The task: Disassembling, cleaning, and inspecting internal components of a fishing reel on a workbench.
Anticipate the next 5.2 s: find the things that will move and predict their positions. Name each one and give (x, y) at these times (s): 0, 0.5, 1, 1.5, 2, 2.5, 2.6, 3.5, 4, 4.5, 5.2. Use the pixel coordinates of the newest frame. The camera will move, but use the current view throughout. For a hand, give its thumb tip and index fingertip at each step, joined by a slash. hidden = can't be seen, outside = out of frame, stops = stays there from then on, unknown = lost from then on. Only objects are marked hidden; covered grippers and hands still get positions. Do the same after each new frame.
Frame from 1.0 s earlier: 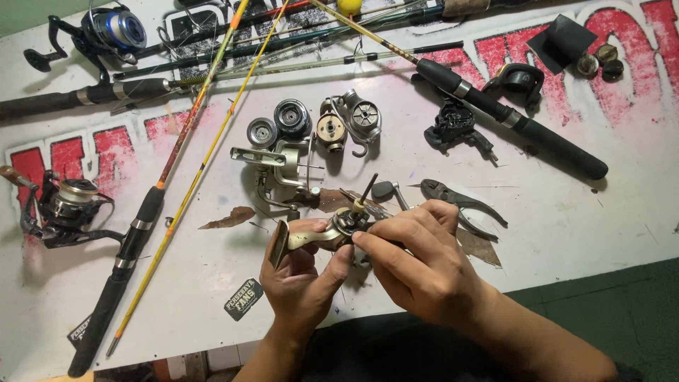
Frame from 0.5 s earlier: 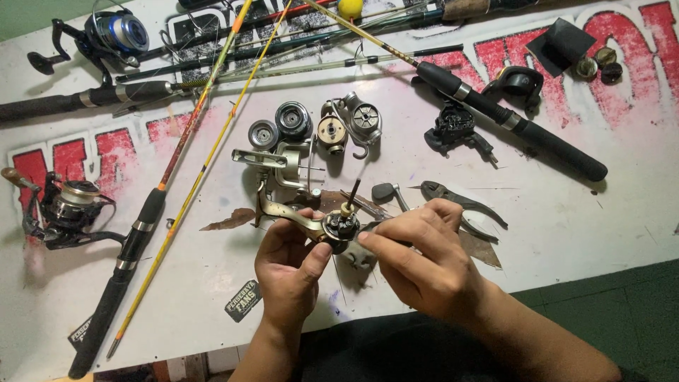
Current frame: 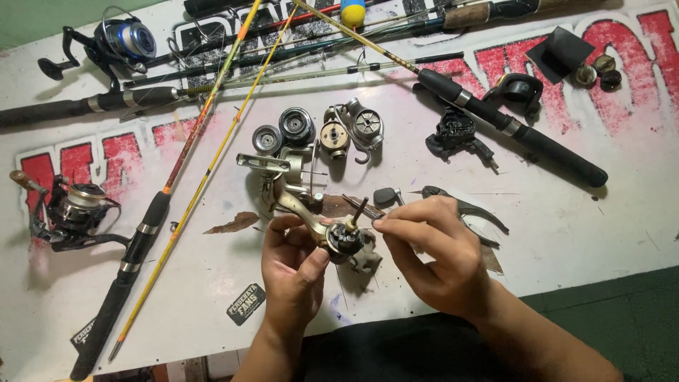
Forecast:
silver spinning reel body: (342, 239) (342, 227) (342, 228) (341, 235) (344, 241) (341, 240) (344, 243) (349, 251) (347, 253) (338, 247) (335, 245)
thin dark scraping tool: (381, 218) (366, 227) (361, 233) (364, 229) (377, 218) (365, 231) (373, 224) (365, 234) (365, 233) (368, 224) (362, 224)
left hand: (323, 256)/(298, 218) (325, 234)/(327, 212) (346, 254)/(329, 210) (349, 262)/(335, 217) (346, 268)/(334, 224) (350, 268)/(338, 222) (351, 269)/(339, 225) (355, 279)/(343, 243) (354, 280)/(339, 246) (340, 279)/(325, 232) (320, 265)/(324, 224)
right hand: (385, 233)/(377, 225) (372, 249)/(361, 235) (366, 260)/(355, 248) (361, 250)/(354, 245) (383, 233)/(370, 231) (371, 252)/(360, 246) (376, 246)/(365, 240) (367, 257)/(354, 249) (370, 255)/(355, 248) (377, 239)/(369, 231) (371, 240)/(359, 235)

